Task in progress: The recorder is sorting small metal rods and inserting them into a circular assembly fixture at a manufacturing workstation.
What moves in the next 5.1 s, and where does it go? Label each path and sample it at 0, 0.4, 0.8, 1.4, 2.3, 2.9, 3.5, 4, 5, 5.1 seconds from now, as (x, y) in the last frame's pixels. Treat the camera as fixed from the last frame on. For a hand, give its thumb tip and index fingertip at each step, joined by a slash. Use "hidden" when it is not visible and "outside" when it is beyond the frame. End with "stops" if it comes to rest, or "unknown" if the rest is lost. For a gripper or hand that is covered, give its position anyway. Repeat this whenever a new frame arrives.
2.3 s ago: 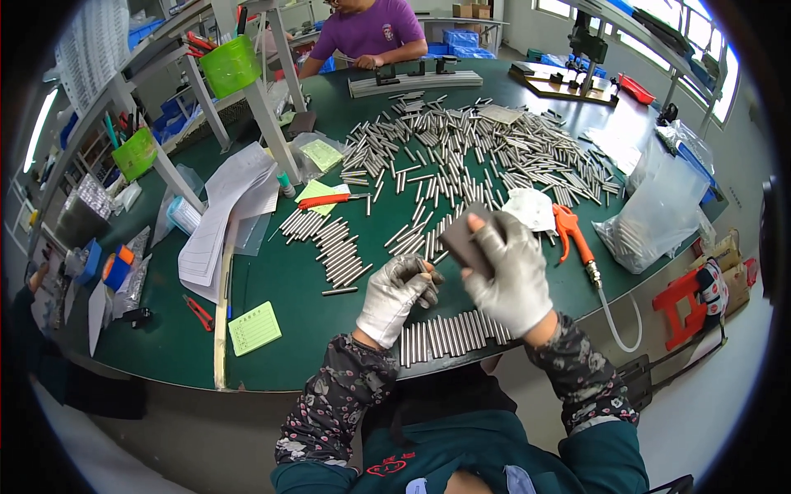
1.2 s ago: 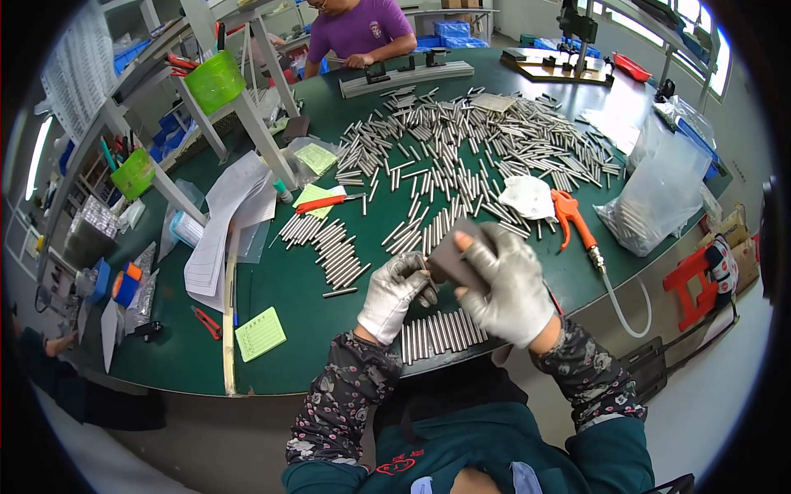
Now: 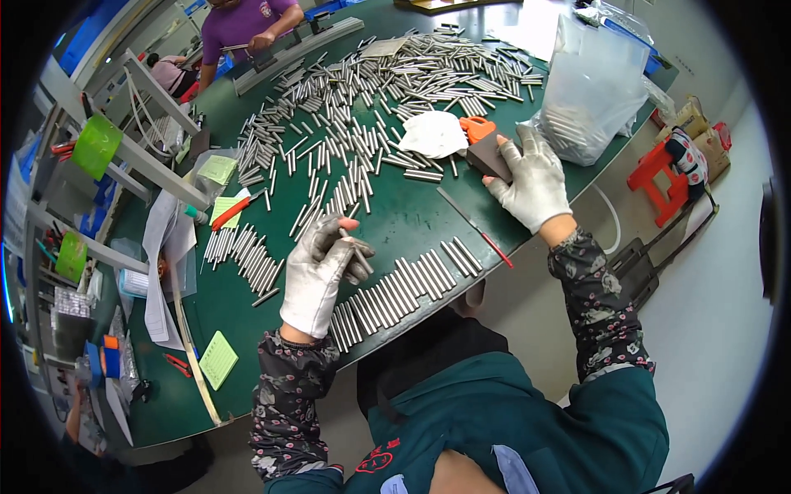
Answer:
bunch of short steel rods: (399, 293) (399, 293) (410, 285) (411, 296) (404, 297) (408, 296) (395, 310) (397, 322) (406, 334) (408, 341)
left hand: (349, 237)/(353, 224) (455, 248)/(448, 242) (403, 261)/(395, 225) (417, 329)/(407, 250) (389, 345)/(363, 286) (385, 348)/(355, 303) (363, 355)/(344, 319) (382, 341)/(368, 310) (365, 333)/(400, 313) (370, 335)/(400, 319)
right hand: (493, 182)/(504, 143) (484, 256)/(478, 217) (471, 295)/(463, 258) (432, 315)/(416, 254) (431, 316)/(414, 259) (433, 314)/(411, 258) (414, 304)/(392, 265) (378, 346)/(356, 300) (401, 367)/(375, 331) (404, 372)/(379, 336)

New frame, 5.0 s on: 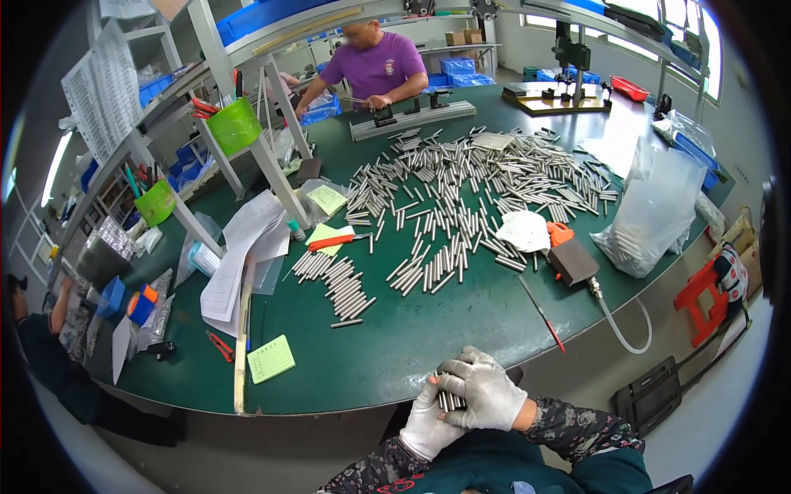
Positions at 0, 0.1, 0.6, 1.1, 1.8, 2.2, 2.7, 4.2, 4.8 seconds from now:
bunch of short steel rods: (450, 396) (450, 404) (448, 426) (440, 432) (445, 448) (423, 360) (429, 313) (425, 322) (423, 320)
left hand: (425, 380)/(459, 373) (428, 383)/(457, 377) (463, 436)/(476, 416) (454, 454)/(472, 437) (457, 452)/(469, 425) (449, 382)/(448, 348) (453, 333)/(450, 299) (450, 343)/(456, 315) (449, 335)/(452, 312)
right hand: (446, 417)/(436, 381) (448, 422)/(438, 386) (439, 457)/(436, 412) (450, 473)/(422, 425) (457, 454)/(425, 426) (453, 406)/(450, 325) (449, 321)/(445, 299) (435, 338)/(408, 295) (434, 338)/(408, 297)

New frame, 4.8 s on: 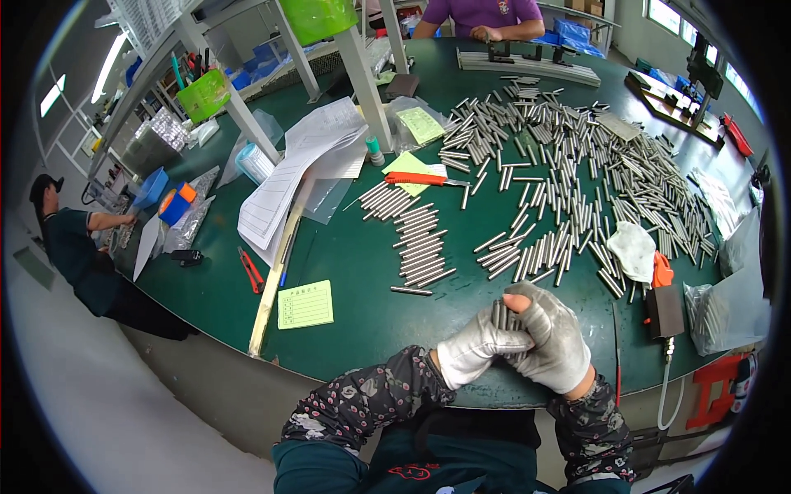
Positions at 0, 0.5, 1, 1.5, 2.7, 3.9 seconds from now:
left hand: (528, 347)/(539, 316) (523, 353)/(537, 324) (518, 353)/(536, 320) (512, 360)/(533, 318) (514, 355)/(523, 319) (512, 335)/(522, 295)
right hand: (510, 343)/(509, 293) (499, 356)/(507, 303) (508, 354)/(511, 297) (503, 350)/(518, 290) (486, 359)/(494, 312) (527, 333)/(521, 297)

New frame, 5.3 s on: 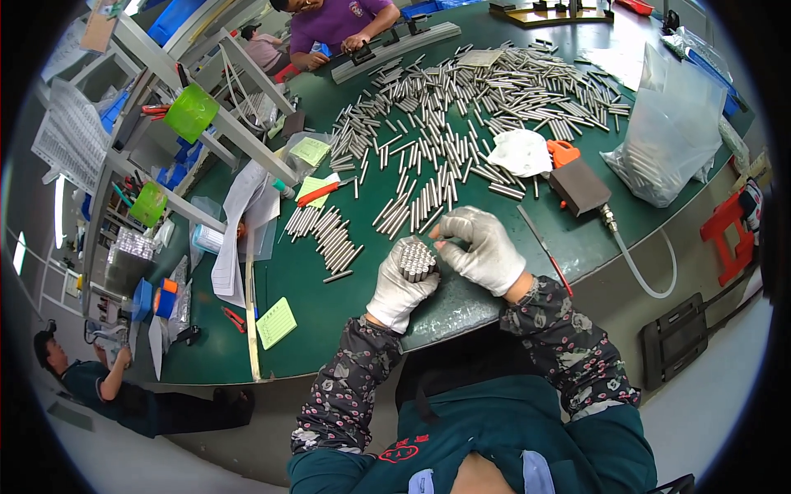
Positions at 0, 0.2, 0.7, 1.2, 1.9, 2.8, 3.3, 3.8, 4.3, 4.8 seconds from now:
bunch of short steel rods: (417, 259) (420, 263) (422, 264) (427, 264) (450, 278) (427, 270) (425, 265) (423, 263) (419, 261) (418, 257)
short steel rod: hidden hidden hidden (433, 251) (362, 274) (354, 271) stops
left hand: (437, 278)/(425, 244) (441, 280)/(430, 247) (444, 280)/(435, 242) (446, 281)/(435, 242) (459, 290)/(462, 258) (444, 280)/(431, 250) stops
right hand: (442, 250)/(434, 237) (438, 254)/(435, 243) (441, 247)/(433, 241) (439, 253)/(433, 240) (376, 259)/(371, 256) (444, 261)/(440, 256) (444, 259)/(436, 254) (444, 259)/(437, 253) stops

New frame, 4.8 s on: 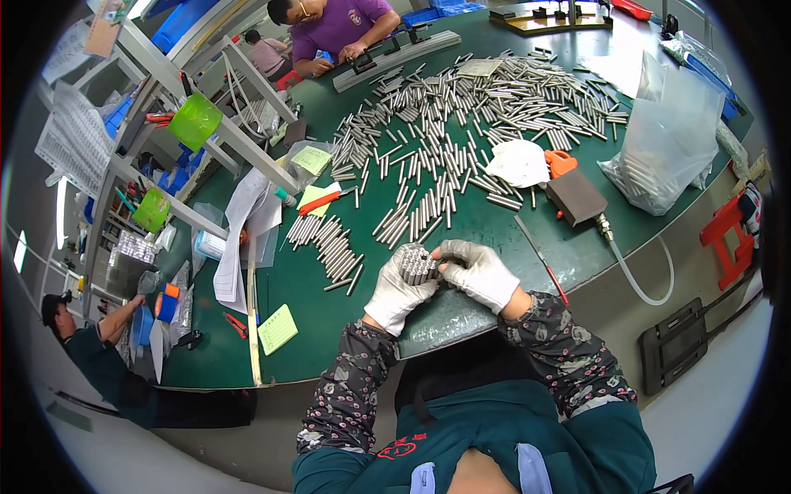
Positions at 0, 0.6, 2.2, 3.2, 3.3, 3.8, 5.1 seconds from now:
bunch of short steel rods: (417, 267) (420, 267) (428, 280) (425, 274) (426, 273) (425, 272) (430, 287)
right hand: (440, 268)/(434, 257) (429, 283)/(430, 269) (440, 265)/(437, 262) stops

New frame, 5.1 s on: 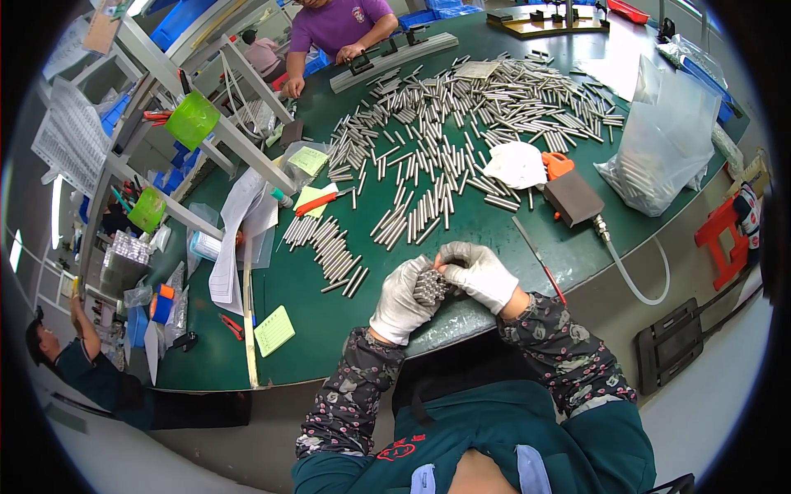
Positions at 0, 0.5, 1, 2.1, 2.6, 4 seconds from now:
bunch of short steel rods: (429, 288) (427, 285) (423, 281) stops

